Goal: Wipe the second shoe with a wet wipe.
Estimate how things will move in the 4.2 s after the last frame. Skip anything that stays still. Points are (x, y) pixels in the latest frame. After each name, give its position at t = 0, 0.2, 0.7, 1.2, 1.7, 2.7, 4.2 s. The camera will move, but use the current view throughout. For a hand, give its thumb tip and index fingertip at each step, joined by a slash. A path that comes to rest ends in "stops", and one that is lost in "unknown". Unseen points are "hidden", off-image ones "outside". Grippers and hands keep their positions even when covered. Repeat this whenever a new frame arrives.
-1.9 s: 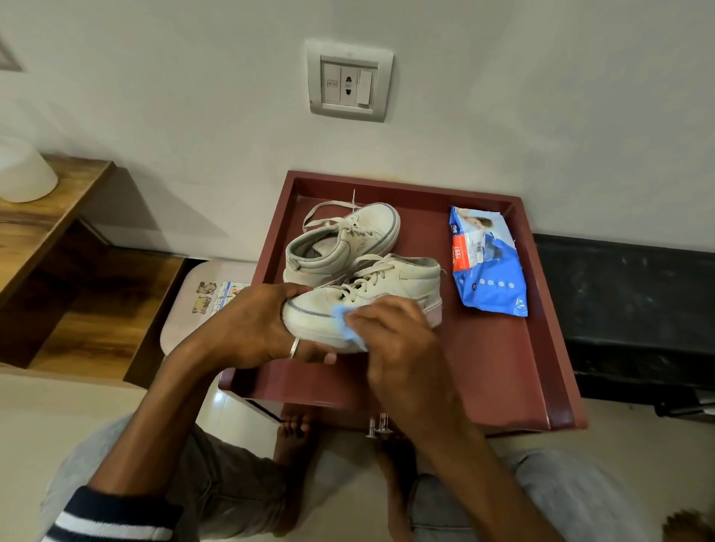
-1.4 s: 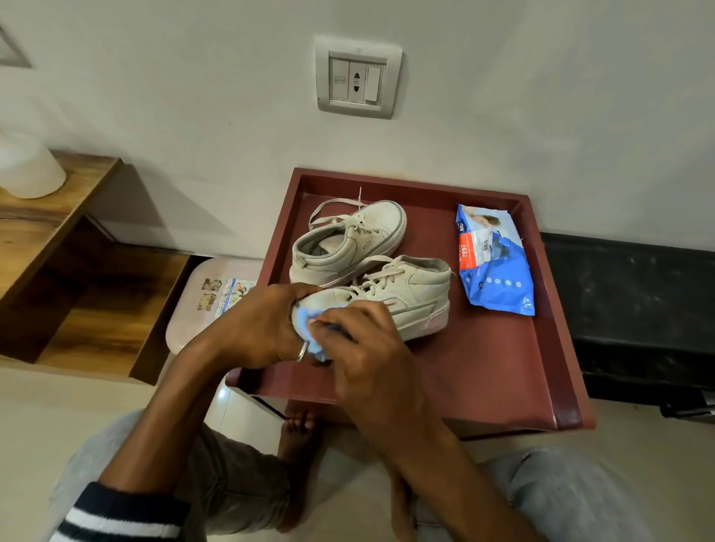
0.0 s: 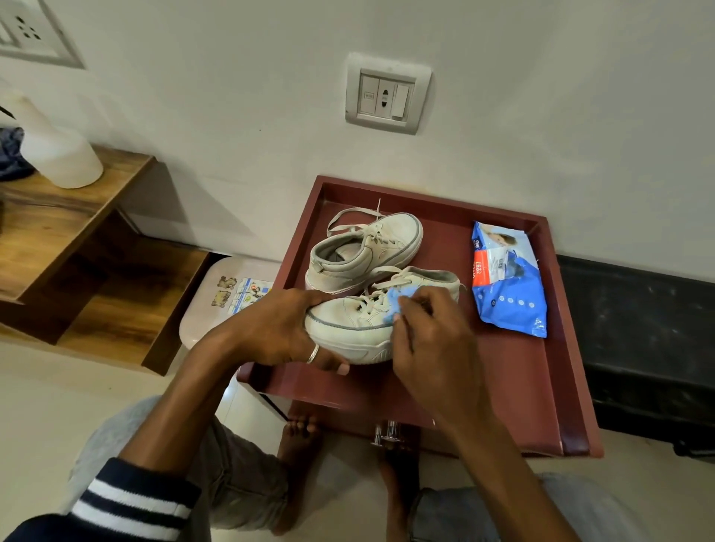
white sneaker with pink heel trim: (378, 316) (378, 317) (380, 318) (380, 318) (379, 317) (383, 316) (376, 331)
crumpled blue wet wipe: (399, 300) (397, 302) (428, 281) (438, 287) (395, 311) (382, 317) (399, 315)
left hand: (347, 367)/(356, 311) (345, 366)/(357, 309) (343, 370)/(360, 315) (337, 372)/(355, 322) (336, 373)/(354, 327) (364, 395)/(359, 291) (353, 395)/(363, 319)
right hand: (406, 312)/(401, 299) (413, 317)/(404, 301) (439, 298)/(433, 285) (450, 304)/(442, 286) (412, 332)/(392, 316) (394, 333)/(382, 313) (417, 330)/(399, 319)

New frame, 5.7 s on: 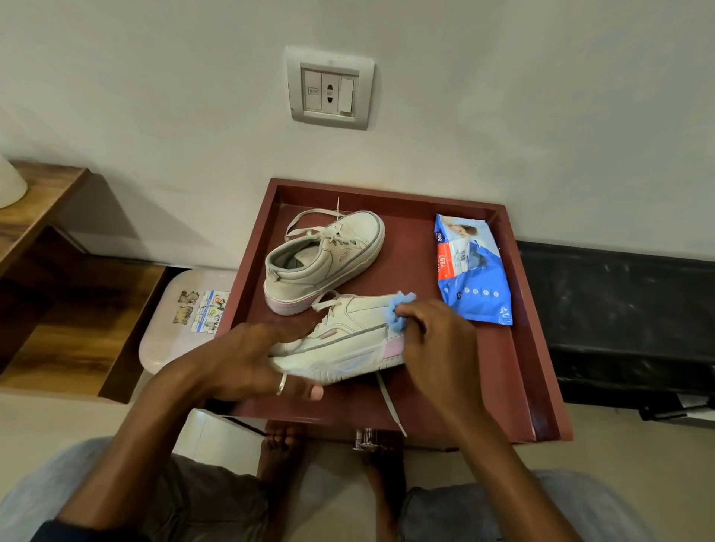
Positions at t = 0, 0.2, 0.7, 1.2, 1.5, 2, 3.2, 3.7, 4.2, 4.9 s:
white sneaker with pink heel trim: (341, 339) (341, 336) (344, 337) (341, 339) (337, 341) (344, 331) (339, 331) (362, 320) (370, 322) (349, 326)
crumpled blue wet wipe: (398, 310) (396, 310) (404, 315) (396, 301) (381, 310) (345, 349) (363, 336) (314, 330) (281, 324) (365, 333)
left hand: (318, 392)/(329, 325) (321, 387)/(337, 334) (320, 389)/(336, 345) (321, 394)/(335, 346) (320, 391)/(330, 348) (326, 376)/(328, 348) (312, 369)/(285, 334) (328, 381)/(304, 296) (332, 364)/(306, 291) (328, 376)/(303, 288)
right hand: (410, 320)/(395, 311) (416, 321)/(399, 312) (422, 326)/(405, 315) (412, 322)/(396, 300) (402, 326)/(385, 304) (363, 369)/(348, 349) (382, 350)/(367, 336) (336, 357)/(318, 330) (296, 364)/(284, 329) (384, 353)/(364, 331)

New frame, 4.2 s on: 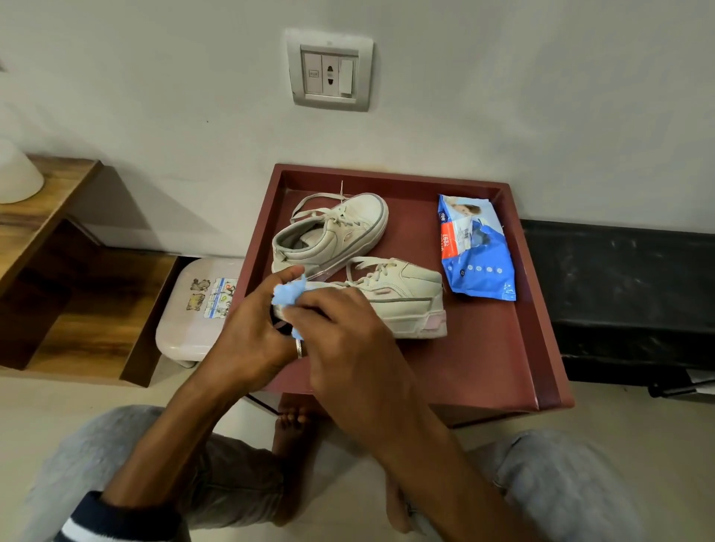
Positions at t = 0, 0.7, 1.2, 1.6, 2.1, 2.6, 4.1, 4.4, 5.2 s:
white sneaker with pink heel trim: (373, 295) (353, 299) (358, 300) (356, 303) (356, 304) (354, 306) (363, 316) (362, 317) (356, 320)
crumpled blue wet wipe: (288, 296) (369, 306) (352, 313) (420, 310) (420, 310) (400, 312) (403, 291) (413, 291) (372, 301)
left hand: (338, 334)/(312, 268) (334, 345)/(309, 265) (332, 354)/(308, 281) (330, 348)/(312, 288) (322, 352)/(310, 290) (321, 357)/(311, 293) (377, 358)/(334, 294) (352, 364)/(338, 296) (335, 374)/(332, 307)
right hand: (303, 331)/(291, 301) (388, 325)/(368, 304) (372, 331)/(355, 314) (433, 325)/(418, 307) (430, 330)/(421, 315) (415, 326)/(404, 318) (409, 295)/(408, 289) (426, 295)/(420, 283) (379, 312)/(370, 298)

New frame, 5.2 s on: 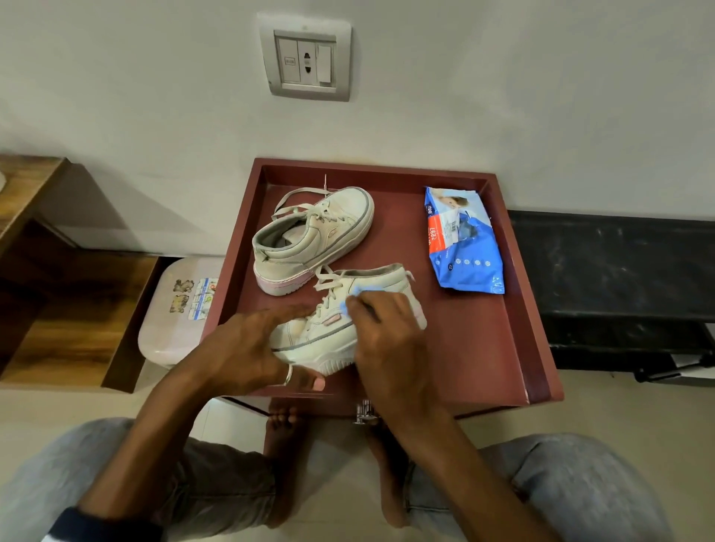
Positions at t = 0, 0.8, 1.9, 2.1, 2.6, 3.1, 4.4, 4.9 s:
white sneaker with pink heel trim: (341, 320) (377, 297) (336, 293) (340, 291) (349, 279) (378, 266) (385, 295) (390, 306)
crumpled blue wet wipe: (357, 300) (465, 263) (363, 277) (416, 263) (359, 312) (361, 314) (417, 282) (412, 283)
left hand: (319, 378)/(317, 307) (326, 367)/(346, 292) (378, 333)/(324, 231) (387, 360)/(315, 234) (383, 331)/(331, 235) (391, 305)/(350, 228) (413, 354)/(375, 245) (414, 361)/(382, 256)
right hand: (364, 311)/(356, 297) (471, 253)/(463, 243) (354, 288)/(369, 252) (415, 275)/(421, 235) (384, 336)/(378, 294) (384, 329)/(380, 301) (428, 287)/(437, 256) (423, 288)/(442, 258)

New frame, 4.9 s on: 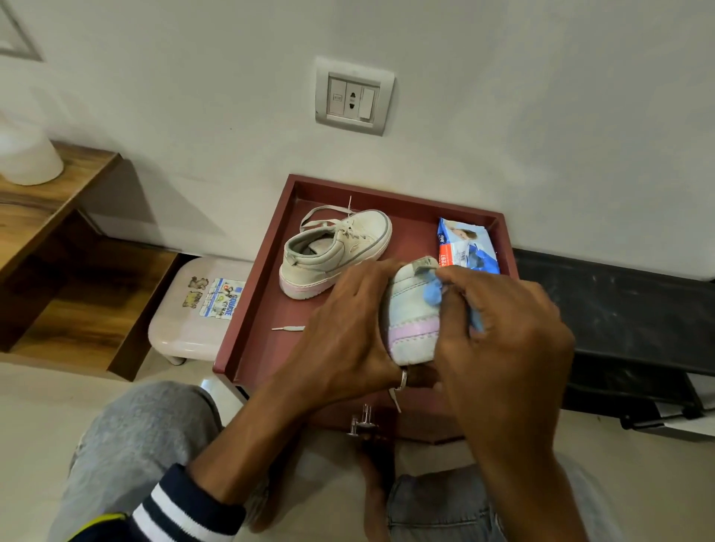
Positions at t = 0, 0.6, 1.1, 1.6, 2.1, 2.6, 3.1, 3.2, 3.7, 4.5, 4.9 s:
white sneaker with pink heel trim: (411, 313) (407, 292) (415, 292) (413, 321) (422, 325) (409, 302) (401, 321) (397, 323) (335, 327) (331, 298) (379, 335)
crumpled blue wet wipe: (436, 293) (389, 317) (390, 315) (441, 298) (452, 291) (402, 304) (431, 280) (431, 288) (374, 289) (375, 308) (423, 319)
left hand: (427, 363)/(408, 270) (408, 354)/(405, 275) (413, 352)/(406, 275) (419, 370)/(407, 277) (421, 375)/(414, 278) (414, 358)/(405, 277) (389, 372)/(394, 279) (377, 378)/(386, 276) (299, 391)/(330, 284) (300, 365)/(326, 261) (352, 389)/(384, 288)
right hand: (445, 298)/(464, 275) (398, 317)/(398, 306) (403, 317)/(401, 311) (441, 304)/(458, 290) (465, 284)/(485, 278) (415, 305)/(422, 295) (449, 283)/(439, 276) (435, 297)/(429, 285) (387, 294)/(376, 279) (393, 329)/(380, 320) (427, 324)/(422, 304)

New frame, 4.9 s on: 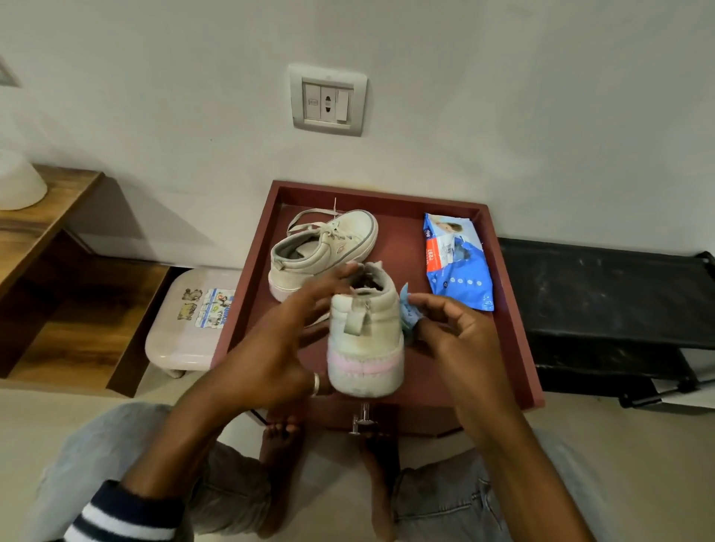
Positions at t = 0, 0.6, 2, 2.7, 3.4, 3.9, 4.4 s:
white sneaker with pink heel trim: (365, 332) (360, 344) (344, 333) (347, 342) (351, 339) (345, 339) (349, 347)
crumpled blue wet wipe: (409, 313) (389, 338) (386, 263) (348, 297) (361, 273) (360, 272) (327, 301)
left hand: (343, 387)/(366, 285) (318, 404)/(371, 353) (335, 351)/(321, 340) (335, 358)/(327, 352) (331, 352)/(327, 349) (333, 351)/(330, 347) (327, 355)/(326, 349)
right hand: (413, 318)/(406, 299) (372, 338)/(373, 345) (391, 259)/(386, 259) (359, 298)/(356, 308) (379, 279)/(369, 280) (372, 278)/(366, 276) (345, 312)/(333, 315)

